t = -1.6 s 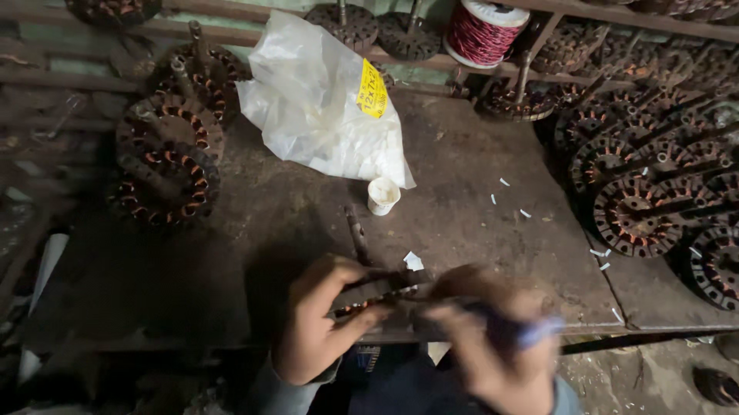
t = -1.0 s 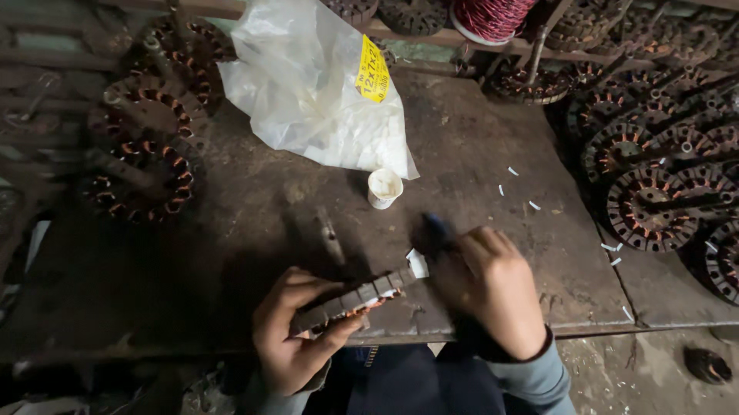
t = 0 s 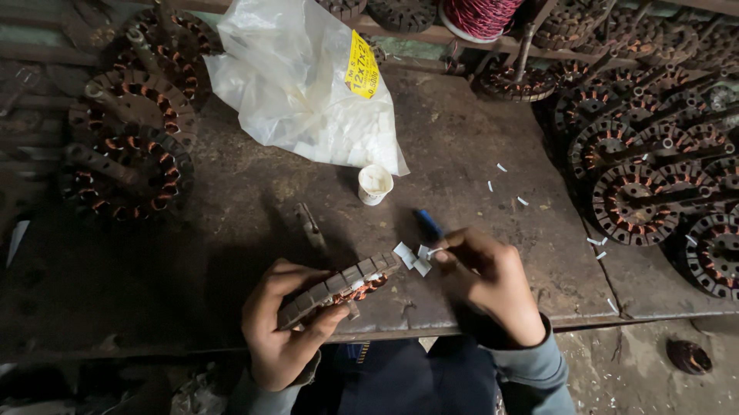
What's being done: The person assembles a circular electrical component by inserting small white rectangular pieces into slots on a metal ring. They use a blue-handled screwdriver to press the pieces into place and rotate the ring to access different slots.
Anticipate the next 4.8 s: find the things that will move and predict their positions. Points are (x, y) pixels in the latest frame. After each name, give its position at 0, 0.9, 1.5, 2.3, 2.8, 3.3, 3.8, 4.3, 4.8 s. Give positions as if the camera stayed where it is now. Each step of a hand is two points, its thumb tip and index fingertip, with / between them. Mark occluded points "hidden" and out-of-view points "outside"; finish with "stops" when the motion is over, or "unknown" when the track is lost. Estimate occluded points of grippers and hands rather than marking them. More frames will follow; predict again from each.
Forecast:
round metal stator with copper windings and shaft: (341, 289) (361, 296) (372, 302) (388, 300) (390, 301) (397, 296) (386, 345) (385, 355) (391, 310)
small white rectangular insulation piece: (435, 250) (394, 323) (398, 321) hidden hidden hidden hidden hidden hidden
left hand: (343, 307)/(317, 277) (370, 318)/(355, 281) (384, 324)/(372, 285) (391, 323)/(389, 279) (404, 324)/(399, 280) (401, 322)/(396, 278) (394, 371)/(383, 330) (397, 383)/(389, 344) (405, 337)/(385, 295)
right hand: (439, 265)/(442, 247) (417, 328)/(416, 324) (412, 329)/(412, 321) (435, 328)/(424, 307) (437, 343)/(427, 314) (437, 343)/(420, 309) (402, 386)/(420, 303) (404, 384)/(418, 327) (443, 241)/(455, 234)

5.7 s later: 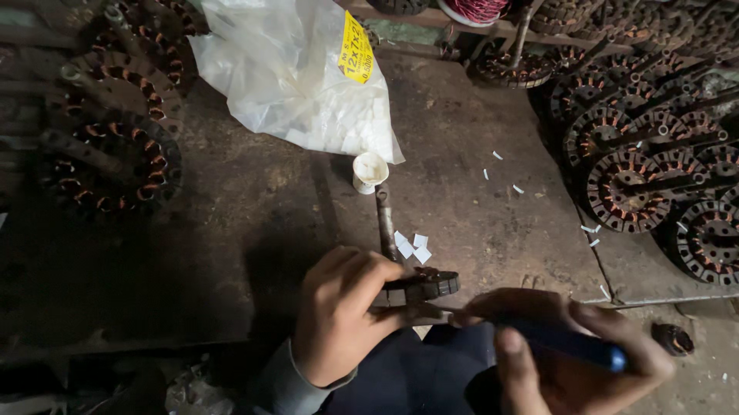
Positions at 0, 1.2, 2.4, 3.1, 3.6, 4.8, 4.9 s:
round metal stator with copper windings and shaft: (406, 287) (408, 290) (392, 291) (370, 300) hidden (381, 298) (381, 299)
blue-handled screwdriver: (537, 335) (539, 316) (583, 263) (459, 224) (464, 228) stops
left hand: (418, 304)/(398, 273) (426, 314)/(401, 282) (395, 322)/(376, 283) (385, 317)/(365, 265) (425, 227)/(422, 203) (381, 328)/(379, 284) (384, 328)/(379, 285)
right hand: (504, 321)/(585, 303) (530, 306)/(591, 308) (563, 272)/(575, 252) (429, 271)/(439, 250) (429, 268)/(431, 260) (410, 335)/(422, 334) (411, 342)/(420, 334)

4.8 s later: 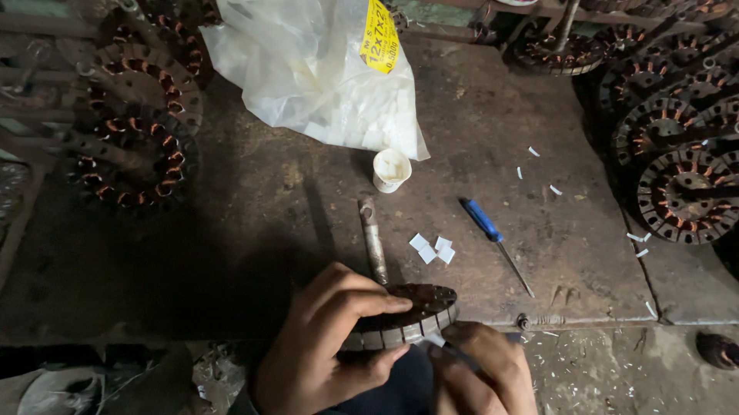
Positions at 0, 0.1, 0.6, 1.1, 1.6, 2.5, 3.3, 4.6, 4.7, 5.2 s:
round metal stator with copper windings and shaft: (398, 318) (399, 319) (406, 318) (406, 316) (411, 313) (416, 312) (423, 313) (407, 356) stops
left hand: (398, 352)/(396, 303) (401, 352)/(397, 304) (415, 348)/(405, 307) (414, 339)/(413, 293) (413, 339)/(417, 291) (425, 331)/(424, 291) (425, 341)/(433, 291) outside/(415, 354) outside/(416, 355) (436, 413)/(413, 356)
right hand: (431, 354)/(443, 357) (431, 361)/(442, 355) (458, 355)/(458, 352) (444, 354)/(452, 353) (438, 377)/(448, 340) (461, 338)/(472, 331) (453, 385)/(461, 336) (413, 380)/(437, 334) (413, 377)/(437, 342) (417, 379)/(434, 335)

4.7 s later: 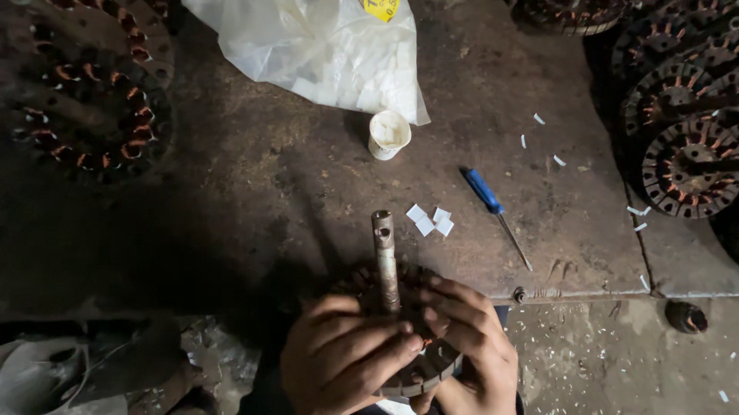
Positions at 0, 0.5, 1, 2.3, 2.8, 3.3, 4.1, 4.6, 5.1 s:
round metal stator with copper windings and shaft: (402, 334) (399, 335) (375, 285) (368, 302) (344, 319) (367, 347) (378, 354) (379, 350) (398, 297)
left hand: (423, 402)/(412, 334) (432, 391)/(409, 335) (382, 306)/(361, 267) (371, 317)/(375, 274) (350, 341)/(339, 298) (378, 381)/(360, 338) (383, 380)/(385, 359) (374, 389)/(394, 367) (400, 328)/(407, 282)
right hand: (406, 353)/(432, 318) (411, 356)/(430, 311) (408, 321)/(431, 236) (407, 301)/(412, 256) (356, 353)/(379, 272) (366, 373)/(409, 325) (397, 360)/(424, 330) (390, 377)/(420, 333) (415, 314)/(428, 267)

